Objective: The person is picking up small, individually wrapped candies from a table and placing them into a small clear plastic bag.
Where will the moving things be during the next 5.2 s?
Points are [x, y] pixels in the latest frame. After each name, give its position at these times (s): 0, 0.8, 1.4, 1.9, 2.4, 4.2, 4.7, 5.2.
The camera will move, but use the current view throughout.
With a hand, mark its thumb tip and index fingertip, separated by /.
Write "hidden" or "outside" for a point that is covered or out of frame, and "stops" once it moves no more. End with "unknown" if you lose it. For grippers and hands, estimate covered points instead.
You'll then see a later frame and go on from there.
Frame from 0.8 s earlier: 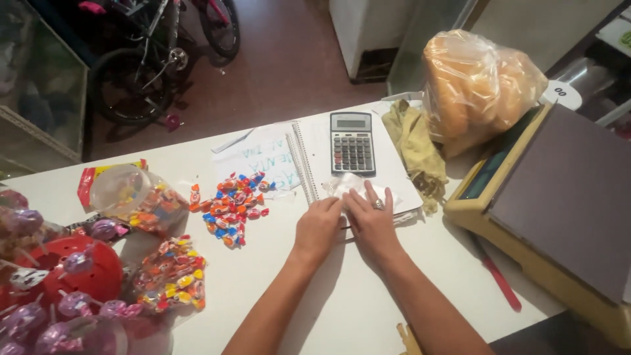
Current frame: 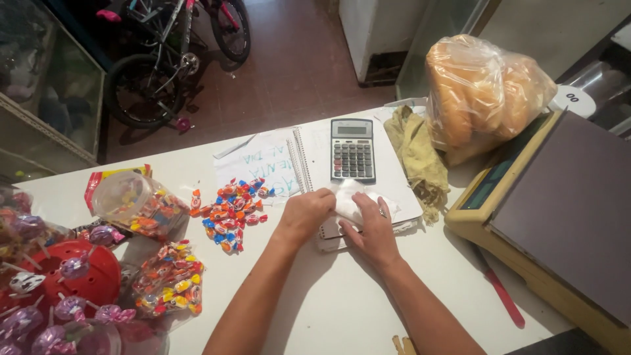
small clear plastic bag: [337, 201] [274, 253] [245, 265] [240, 254] [243, 263] [250, 279] [257, 281] [252, 279]
left hand: [330, 206]/[331, 207] [253, 240]/[251, 237] [225, 245]/[217, 241] [222, 243]/[216, 240] [222, 244]/[231, 249] [240, 250]/[241, 243] [245, 248]/[245, 242] [241, 251]/[240, 244]
right hand: [340, 224]/[353, 199] [332, 236]/[339, 210] [253, 249]/[253, 204] [247, 224]/[253, 235] [247, 223]/[256, 238] outside [366, 321]/[375, 321] [351, 348]/[378, 338]

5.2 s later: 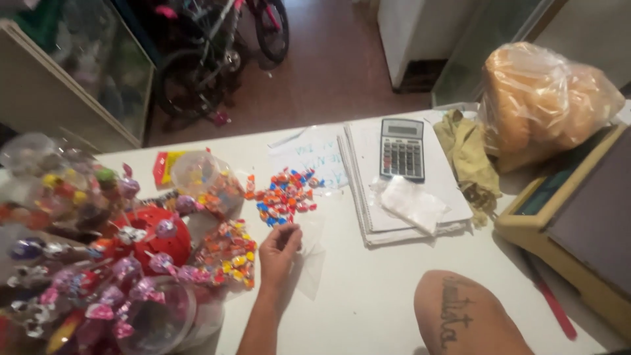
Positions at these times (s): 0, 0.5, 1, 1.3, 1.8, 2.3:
small clear plastic bag: [309, 259] [308, 258] [290, 238] [289, 238] [290, 240] [288, 254]
left hand: [300, 232]/[299, 226] [299, 230]/[298, 225] [283, 224]/[274, 218] [285, 222]/[271, 214] [283, 218]/[270, 207] [269, 217]/[284, 205]

